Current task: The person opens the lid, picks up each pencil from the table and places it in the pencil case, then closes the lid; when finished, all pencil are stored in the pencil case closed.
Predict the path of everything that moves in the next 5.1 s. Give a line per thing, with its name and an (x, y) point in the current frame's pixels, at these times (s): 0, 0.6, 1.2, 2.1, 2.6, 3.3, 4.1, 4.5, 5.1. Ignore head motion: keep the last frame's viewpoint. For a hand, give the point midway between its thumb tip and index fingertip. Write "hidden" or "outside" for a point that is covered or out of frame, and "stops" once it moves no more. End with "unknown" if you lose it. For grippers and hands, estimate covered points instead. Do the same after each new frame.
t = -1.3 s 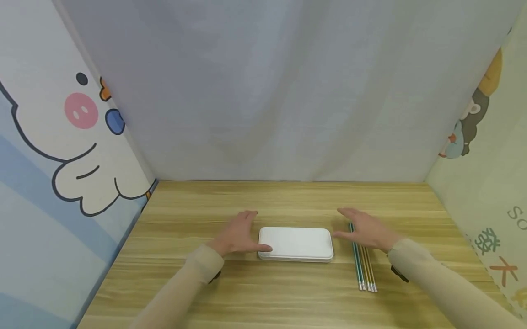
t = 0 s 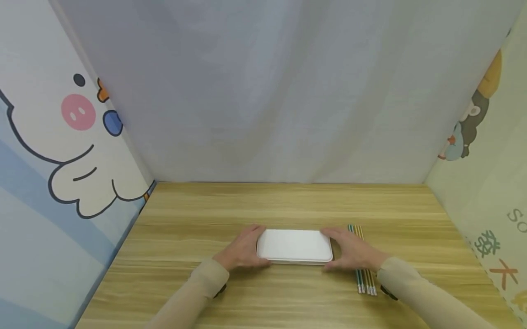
white plastic pencil case: (295, 247) (295, 247) (295, 247) (295, 245) (295, 246) (295, 246) (295, 240) (295, 238) (294, 235)

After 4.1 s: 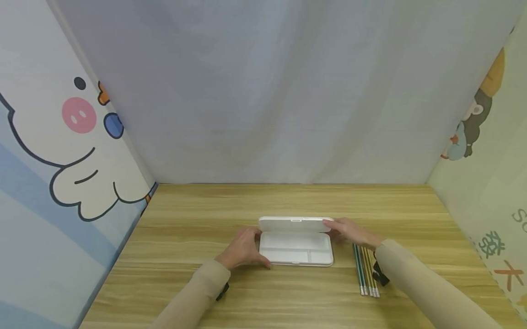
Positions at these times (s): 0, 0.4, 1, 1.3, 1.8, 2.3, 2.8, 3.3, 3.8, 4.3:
right hand: (316, 221) (315, 218) (315, 216) (315, 215) (315, 214) (315, 213) (316, 215) (316, 216) (327, 221) (324, 221)

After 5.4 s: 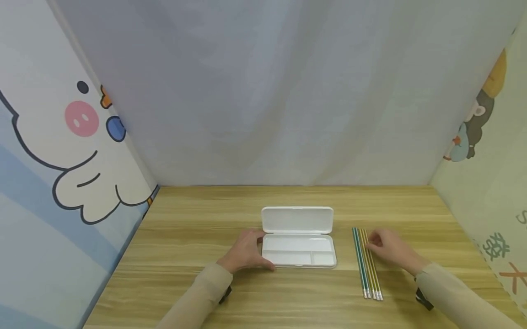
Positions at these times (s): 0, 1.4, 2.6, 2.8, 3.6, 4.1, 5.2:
yellow pencil: (373, 263) (375, 263) (385, 257) (383, 250) (359, 227) (330, 231) (303, 243)
right hand: (357, 239) (363, 247) (370, 245) (366, 236) (344, 216) (320, 226) (293, 238)

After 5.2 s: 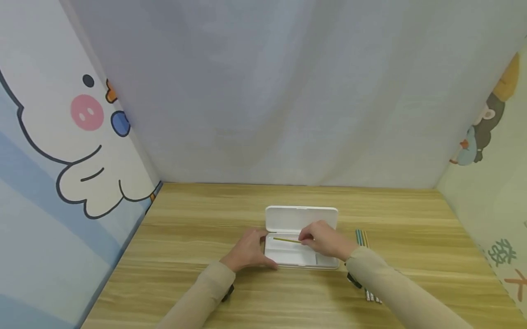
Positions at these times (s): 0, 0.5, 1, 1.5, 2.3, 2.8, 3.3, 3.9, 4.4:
right hand: (295, 238) (291, 239) (288, 242) (287, 243) (292, 239) (301, 239) (313, 239) (342, 239) (356, 242)

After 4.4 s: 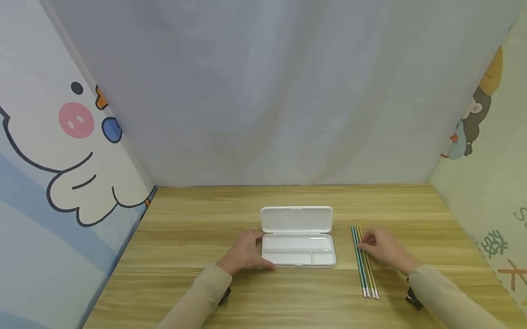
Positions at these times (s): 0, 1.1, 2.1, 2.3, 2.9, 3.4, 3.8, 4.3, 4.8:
yellow pencil: (370, 263) (372, 263) (378, 253) (374, 248) (353, 240) (338, 239) (325, 238) (311, 239) (303, 243)
right hand: (351, 240) (361, 248) (361, 238) (357, 235) (338, 231) (324, 232) (313, 232) (300, 235) (292, 238)

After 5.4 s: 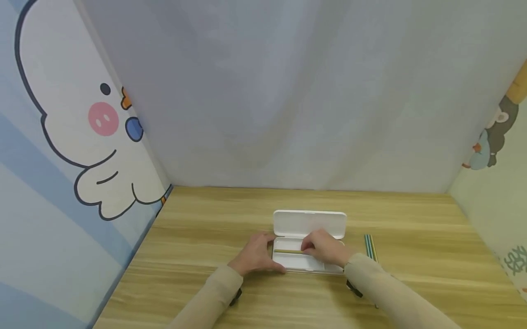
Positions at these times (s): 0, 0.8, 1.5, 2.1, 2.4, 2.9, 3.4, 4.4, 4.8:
yellow pencil: (375, 250) (375, 250) (375, 250) (375, 250) (375, 250) (375, 250) (375, 250) (381, 269) (382, 266)
right hand: (297, 246) (297, 246) (301, 244) (325, 244) (338, 247) (352, 247) (359, 249) (367, 255) (370, 254)

